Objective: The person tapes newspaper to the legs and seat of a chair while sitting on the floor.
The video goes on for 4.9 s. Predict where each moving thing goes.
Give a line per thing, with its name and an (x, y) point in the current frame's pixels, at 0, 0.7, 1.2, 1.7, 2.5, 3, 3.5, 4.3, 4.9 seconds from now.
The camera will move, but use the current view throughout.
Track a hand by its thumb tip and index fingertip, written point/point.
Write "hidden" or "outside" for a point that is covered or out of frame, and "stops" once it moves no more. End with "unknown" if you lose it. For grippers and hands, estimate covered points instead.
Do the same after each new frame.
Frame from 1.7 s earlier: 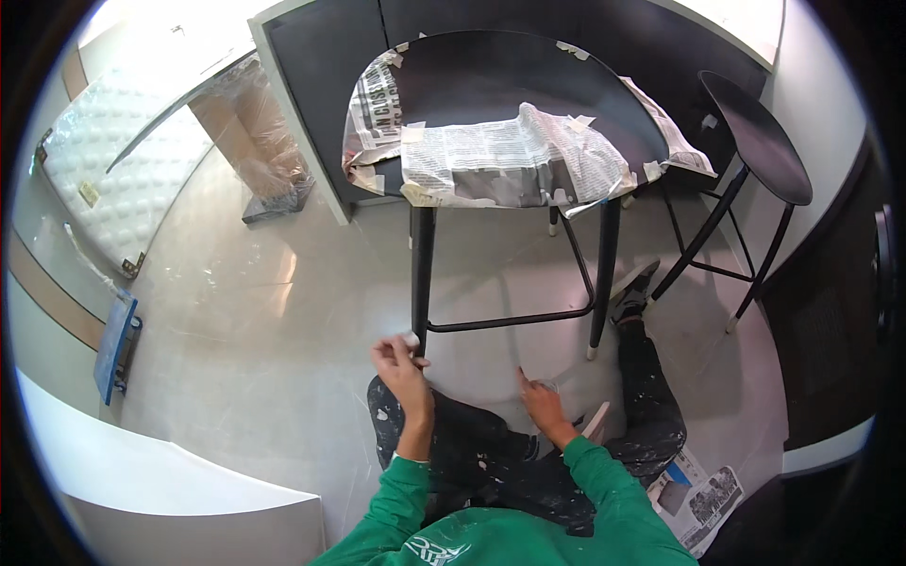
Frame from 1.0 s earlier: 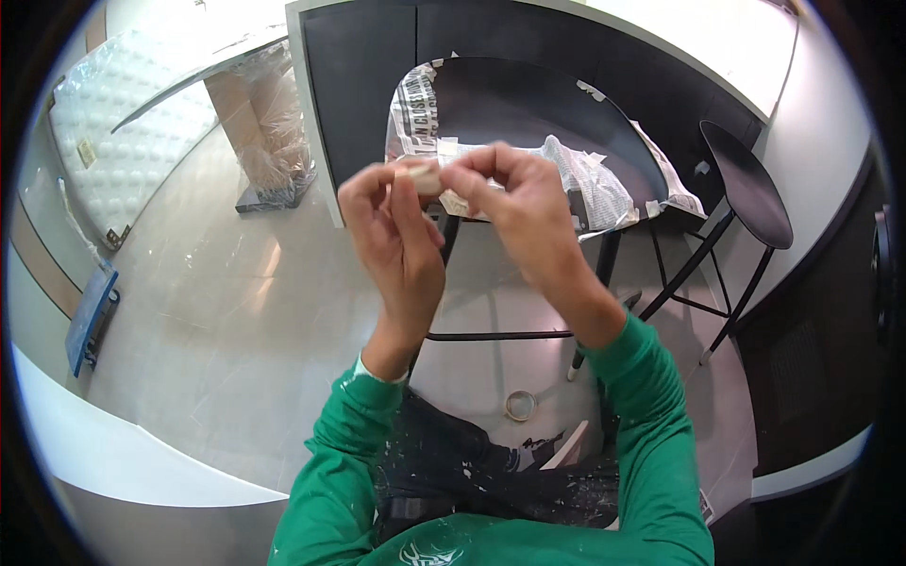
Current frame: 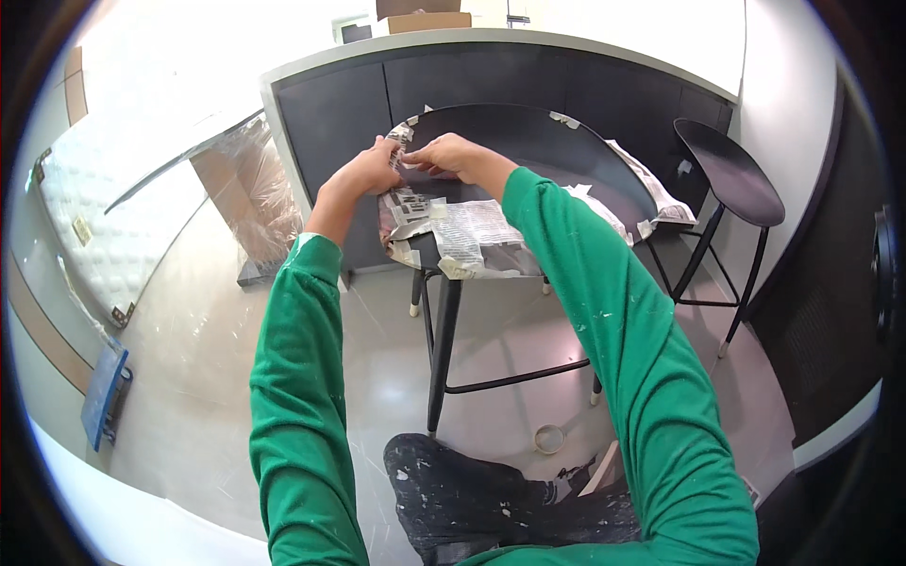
black bar stool partly covered in newspaper: (495, 212) (495, 212) (495, 212) (531, 223) (511, 241) (510, 238) (523, 235) (520, 238) (562, 281)
strip of masking tape: (401, 156) (387, 172) hidden hidden hidden hidden hidden hidden hidden
left hand: (402, 185)/(396, 145) (391, 168)/(383, 151) (391, 147)/(376, 147) (453, 334)/(423, 318) (397, 295)/(381, 280) (411, 295)/(389, 279) (528, 394)/(510, 376) (483, 409)/(476, 387) (471, 392)/(413, 340)
right hand: (398, 161)/(415, 166) (388, 183)/(416, 177) (464, 146)/(466, 140) (630, 278)/(612, 284) (536, 358)/(533, 358) (534, 359)/(527, 357) (515, 349)/(508, 343) (586, 281)/(581, 278) (671, 324)/(714, 290)

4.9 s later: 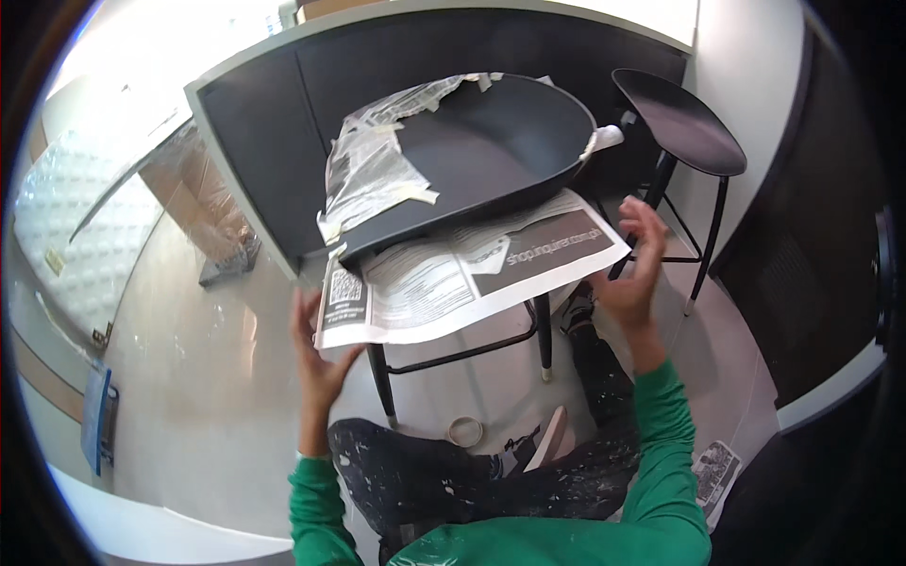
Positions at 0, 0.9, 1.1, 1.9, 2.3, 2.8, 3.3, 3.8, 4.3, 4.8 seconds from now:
roll of masking tape: (464, 433) (464, 433) (464, 433) (467, 432) (482, 422) (512, 401) (501, 411) (496, 416) (501, 443) (506, 429)
newspaper sheet with QR code: (467, 276) (446, 192) (438, 199) (542, 167) (445, 192) stops
left hand: (370, 347)/(304, 296) (350, 198)/(351, 187) (360, 219)/(331, 172) (463, 214)/(449, 196) (496, 336)/(495, 313) (501, 412)/(496, 388) (483, 410)/(481, 402) (477, 415)/(474, 410) (465, 413)/(464, 412) (495, 426)/(481, 407)
right hand: (578, 253)/(621, 205) (550, 150)/(555, 154) (547, 165)/(551, 160) (486, 446)/(478, 437) (503, 435)/(503, 424) (513, 429)/(511, 411) (508, 433)/(499, 411) (502, 437)/(496, 407) (494, 441)/(488, 424) (493, 428)/(491, 426)

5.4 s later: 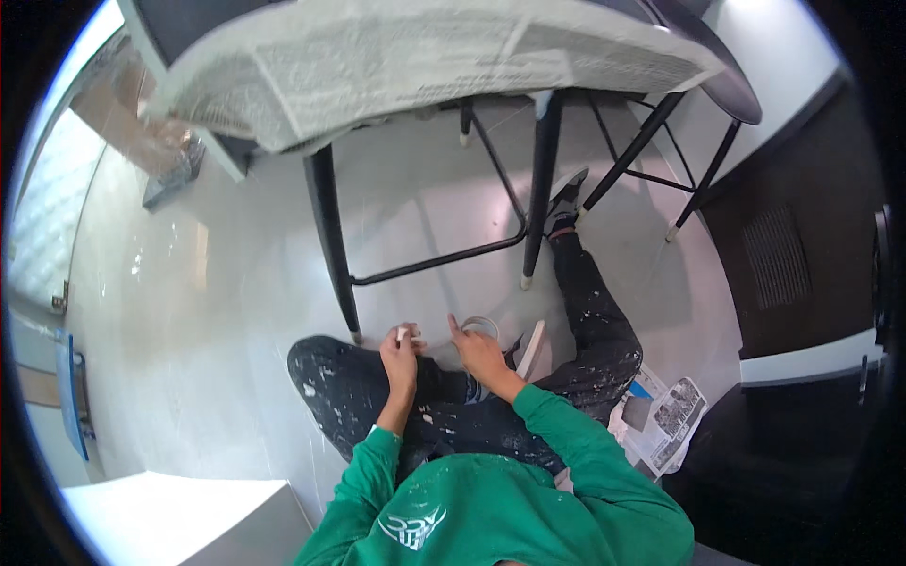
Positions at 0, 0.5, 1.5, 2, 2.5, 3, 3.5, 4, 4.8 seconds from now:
roll of masking tape: (480, 331) (484, 329) (491, 326) (491, 326) (491, 326) (491, 326) (491, 326) (483, 317) (457, 332)
newspaper sheet with QR code: (425, 64) (425, 64) (315, 73) (332, 68) (362, 83) (360, 87) (335, 70) (448, 51) (448, 51)
strip of masking tape: (403, 334) (460, 315) (680, 111) (631, 18) (600, 57) (598, 67) hidden hidden hidden
left hand: (410, 325)/(418, 326) (445, 317)/(465, 303) (585, 108)/(633, 47) (600, 81)/(587, 42) (609, 87)/(594, 38) (610, 89)/(602, 51) (620, 107)/(593, 61) (750, 8)/outside (456, 332)/(444, 299)
right hand: (456, 346)/(454, 324) (464, 318)/(463, 309) (691, 102)/(687, 102) (626, 10)/(641, 24) (612, 67)/(625, 55) (620, 78)/(624, 53) outside (467, 339)/(464, 319) (470, 360)/(467, 343)

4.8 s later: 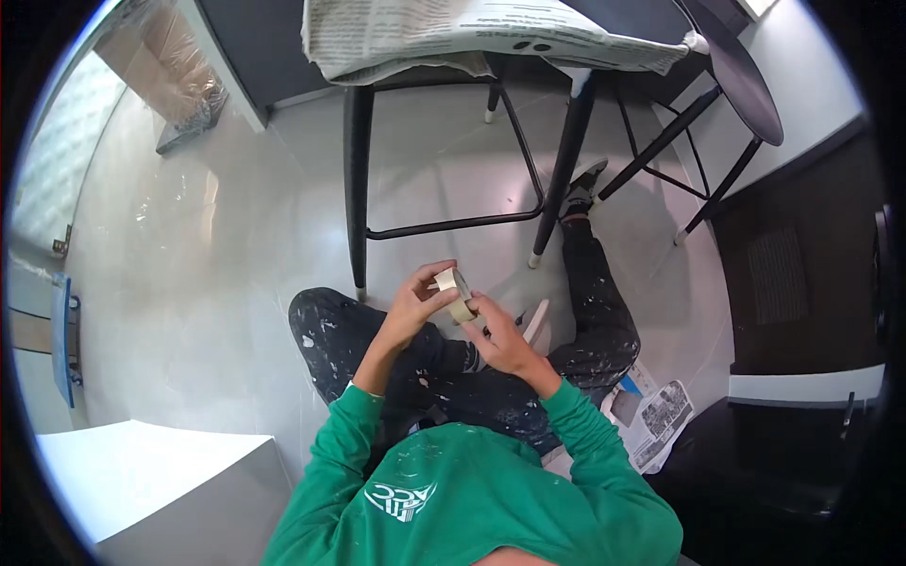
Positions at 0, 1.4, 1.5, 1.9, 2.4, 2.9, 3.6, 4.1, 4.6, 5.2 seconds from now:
black bar stool partly covered in newspaper: (481, 59) (481, 59) (481, 59) (481, 59) (481, 59) (481, 59) (481, 59) (481, 59) (488, 25) (433, 28)
roll of masking tape: (456, 294) (467, 313) stops
newspaper sheet with QR code: (474, 31) (474, 31) (474, 31) (474, 31) (474, 31) (523, 40) (522, 58) (509, 60) (259, 28) (259, 28)
strip of masking tape: hidden (435, 272) (435, 256) (423, 222) (508, 1) (428, 16) (426, 40) hidden hidden hidden
left hand: (455, 294)/(446, 261) (411, 265)/(410, 260) (414, 253)/(410, 247) (395, 236)/(391, 222) (438, 114)/(405, 31) (439, 69)/(413, 41) (432, 74)/(389, 33) (430, 73)/(389, 50) (378, 154)/(329, 130) (293, 136)/(279, 137)
right hand: (465, 324)/(464, 307) (446, 275)/(447, 256) (449, 261)/(450, 245) (440, 217)/(446, 200) outside (412, 6)/outside (416, 46)/(444, 12) (460, 28)/outside (739, 26)/(729, 24) (470, 170)/(470, 164)

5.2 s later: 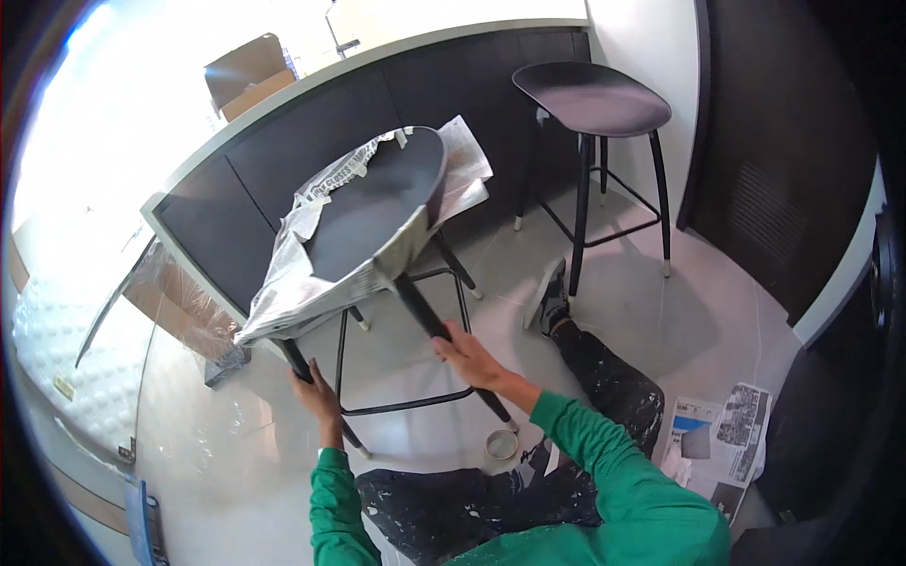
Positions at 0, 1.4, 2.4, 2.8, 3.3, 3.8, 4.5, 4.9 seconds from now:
black bar stool partly covered in newspaper: (368, 248) (330, 237) (330, 251) (326, 248) (322, 255) stops
roll of masking tape: (501, 446) (471, 435) hidden hidden (433, 392) (426, 391) (473, 405) (492, 422)
strip of masking tape: hidden hidden hidden hidden hidden (413, 385) (430, 415) (404, 413)
left hand: (312, 360)/(303, 363) (398, 336)/(391, 346) (355, 359)/(349, 364) (331, 366)/(319, 361) (396, 381)/(419, 360) (406, 386)/(407, 385) (444, 410)/(426, 412) (405, 407)/(399, 408)
right hand: (435, 343)/(437, 337) (486, 430)/(485, 429) (428, 237)/(427, 243) (449, 254)/(449, 261) (444, 425)/(449, 419) (446, 417)/(436, 384) (453, 422)/(453, 417) (476, 436)/(472, 421)

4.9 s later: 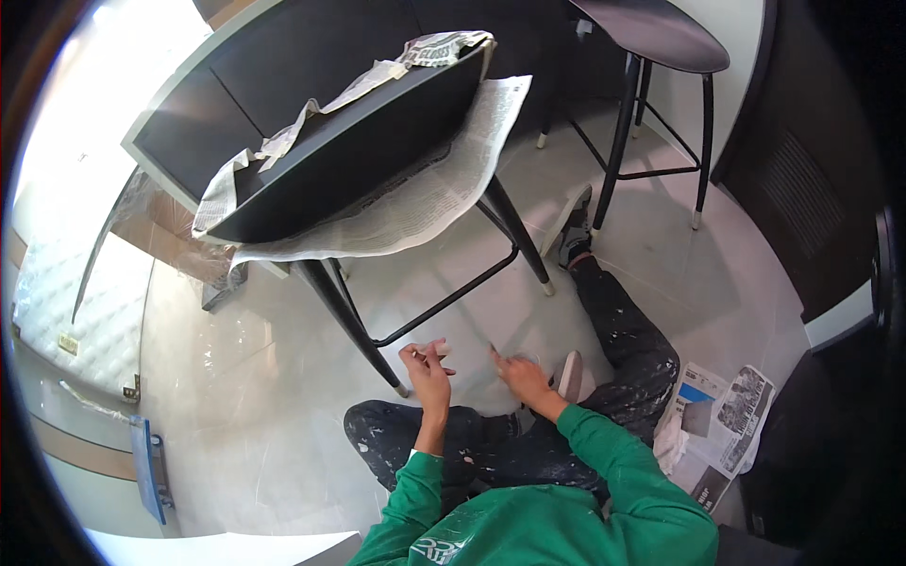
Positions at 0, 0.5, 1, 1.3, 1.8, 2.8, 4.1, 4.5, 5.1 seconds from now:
roll of masking tape: (518, 364) (512, 372) (504, 381) stops
newspaper sheet with colour photo: (418, 205) (418, 205) (418, 205) (360, 194) (378, 172) (333, 197) (335, 189) (339, 193) (378, 176)
strip of masking tape: (429, 354) (421, 350) (396, 344) (329, 174) (324, 131) (240, 209) (239, 190) hidden hidden
left hand: (430, 346)/(423, 347) (403, 352)/(396, 351) (324, 308)/(241, 307) (259, 229)/(239, 224) (343, 271)/(308, 276) (276, 213)/(183, 185) (248, 231)/(167, 171) (248, 234)/(205, 192) (264, 235)/(261, 215)
right hand: (498, 376)/(495, 359) (437, 356)/(437, 338) (401, 325)/(394, 319) (372, 203)/(304, 173) (353, 161)/(299, 119) (234, 208)/(235, 168) (248, 220)/(264, 163) (244, 205)/(275, 197) (322, 170)/(319, 152)

